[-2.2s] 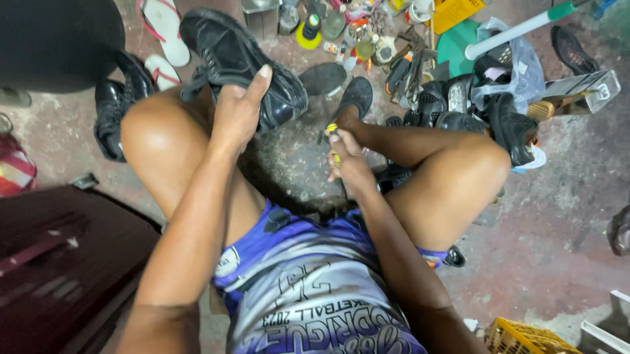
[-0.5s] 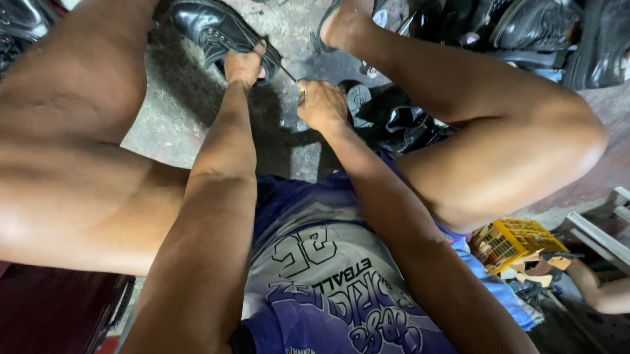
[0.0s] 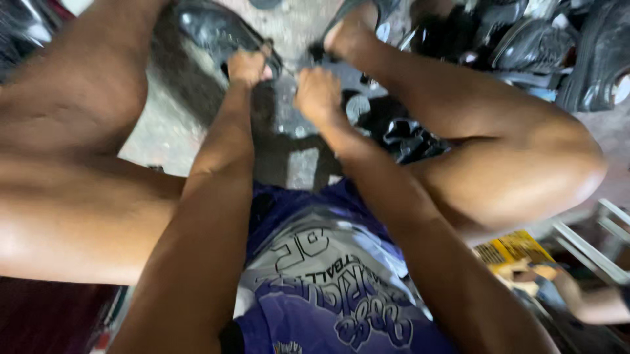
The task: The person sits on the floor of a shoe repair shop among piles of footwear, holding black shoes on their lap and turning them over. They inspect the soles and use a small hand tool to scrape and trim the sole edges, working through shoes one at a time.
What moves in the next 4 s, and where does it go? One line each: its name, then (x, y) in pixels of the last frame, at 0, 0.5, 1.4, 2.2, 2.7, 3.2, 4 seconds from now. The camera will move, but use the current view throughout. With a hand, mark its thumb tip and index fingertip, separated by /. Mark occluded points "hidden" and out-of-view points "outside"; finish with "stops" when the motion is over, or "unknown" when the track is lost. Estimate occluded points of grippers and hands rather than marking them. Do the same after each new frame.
black leather shoe: (226, 37) (230, 48) (271, 34) (319, 129) (232, 78) (238, 66) (231, 66)
yellow and black screwdriver: (295, 79) (296, 111) (415, 145) (400, 104) (341, 81) (310, 88) (298, 89)
left hand: (280, 34)/(260, 61) (250, 32)/(232, 40) (293, 77)/(288, 56) (230, 120)/(316, 107) (258, 48)/(245, 66) (278, 50)/(259, 54) (269, 31)/(249, 64)
right hand: (298, 87)/(297, 81) (293, 112)/(292, 102) (384, 148)/(394, 134) (373, 112)/(374, 93) (340, 90)/(342, 64) (309, 91)/(307, 78) (301, 98)/(299, 92)

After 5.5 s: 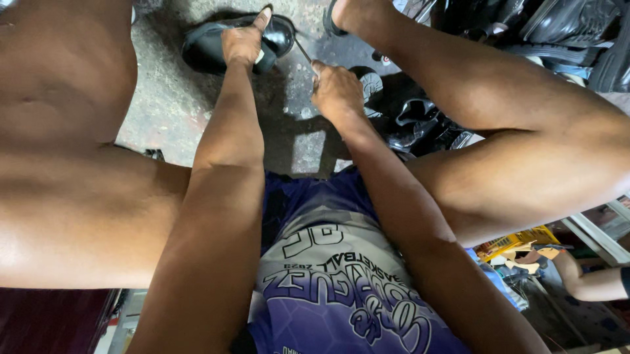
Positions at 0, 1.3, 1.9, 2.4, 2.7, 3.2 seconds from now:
black leather shoe: (239, 42) (242, 43) (241, 42) (240, 40) (241, 39) (254, 21)
yellow and black screwdriver: (313, 67) (329, 54) (320, 72) (321, 37) (322, 36) (328, 76)
left hand: outside/(251, 27) (297, 7)/(261, 39) (281, 12)/(266, 28) outside/(261, 34) outside/(251, 22) (305, 2)/outside
right hand: (317, 81)/(312, 62) (330, 59)/(321, 48) (310, 71)/(306, 53) (330, 43)/(324, 34) (325, 48)/(312, 45) (321, 82)/(317, 67)

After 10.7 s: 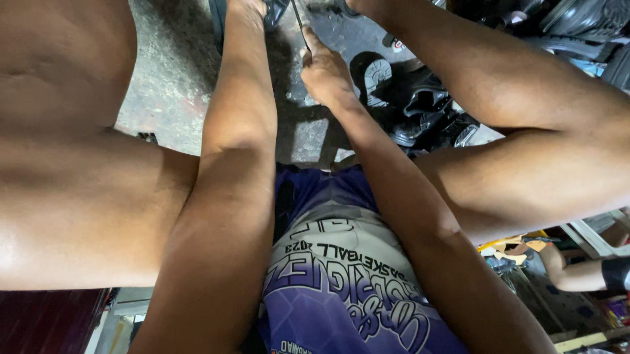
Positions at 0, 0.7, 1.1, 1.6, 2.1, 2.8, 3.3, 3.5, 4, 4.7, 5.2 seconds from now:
black leather shoe: hidden hidden (260, 9) (351, 34) (375, 137) (379, 207) (265, 130) (326, 104) (364, 83) (260, 50) (263, 45)
yellow and black screwdriver: (307, 47) (310, 25) (325, 64) (361, 140) (361, 140) (361, 140) (361, 140) (355, 124) (346, 97) (337, 69) (329, 54)
black sole with beige patch: hidden hidden hidden hidden (481, 92) outside outside outside outside stops
right hand: (304, 49)/(305, 17) (303, 26)/outside (321, 63)/(312, 31) (392, 124)/(436, 29) (535, 152)/(497, 107) outside outside (397, 34)/outside (401, 38)/outside (309, 54)/(325, 40) (322, 52)/(348, 22)

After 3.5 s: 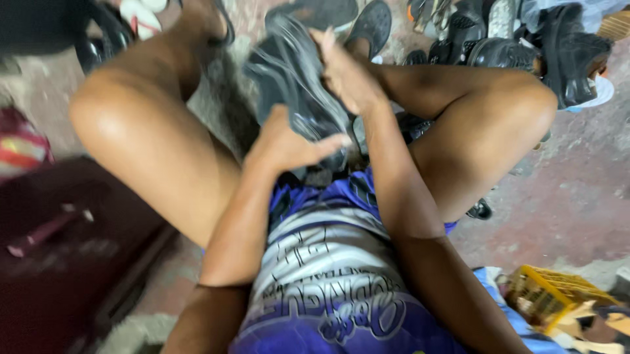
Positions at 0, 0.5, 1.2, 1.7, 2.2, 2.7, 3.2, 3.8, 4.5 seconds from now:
black leather shoe: (298, 88) (321, 75) (268, 93) (275, 106) (279, 109) (280, 109) (278, 109) (279, 107) (284, 104)
yellow and black screwdriver: (332, 126) (330, 122) (328, 119) (326, 118) (306, 111) (298, 110) (299, 104) (303, 99) (312, 104)
black sole with beige patch: (307, 52) (263, 45) stops
left hand: (344, 145)/(330, 119) (339, 115)/(322, 87) (271, 53)/(269, 65) (263, 62)/(263, 81) (261, 60)/(266, 82) (269, 57)/(271, 85) (273, 58)/(270, 84) (277, 57)/(272, 81) (281, 62)/(277, 83)
right hand: (332, 39)/(305, 37) (339, 47)/(331, 33) (305, 105)/(317, 100) (318, 112)/(335, 93) (289, 86)/(294, 81) (296, 110)/(295, 98) (299, 108)/(299, 100) (303, 100)/(301, 95) (311, 102)/(304, 96)

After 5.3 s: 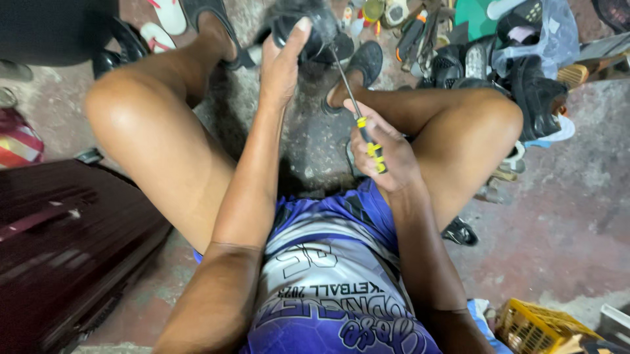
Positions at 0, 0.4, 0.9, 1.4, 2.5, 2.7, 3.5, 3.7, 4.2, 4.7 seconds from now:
black leather shoe: (300, 28) (280, 7) (316, 62) (330, 79) (399, 96) (380, 106) (352, 118) (350, 114) (355, 114) (359, 118)
yellow and black screwdriver: (361, 122) (376, 146) (385, 83) (402, 97) (437, 110) (424, 111) (393, 98) (388, 88) (389, 100) (403, 107)
left hand: (303, 23)/(310, 20) (329, 31)/(319, 22) (366, 137)/(360, 114) (324, 72)/(337, 68) (395, 121)/(387, 113) (367, 116)/(361, 106) (364, 106)/(365, 104) (364, 105)/(366, 101) (364, 110)/(365, 101) (356, 117)/(358, 104)
right hand: (365, 125)/(348, 103) (383, 143)/(365, 142) (388, 97)/(376, 79) (376, 116)/(386, 91) (422, 119)/(416, 108) (415, 113)/(411, 99) (392, 106)/(388, 88) (384, 100)/(377, 89) (380, 113)/(385, 88) (394, 119)/(393, 95)

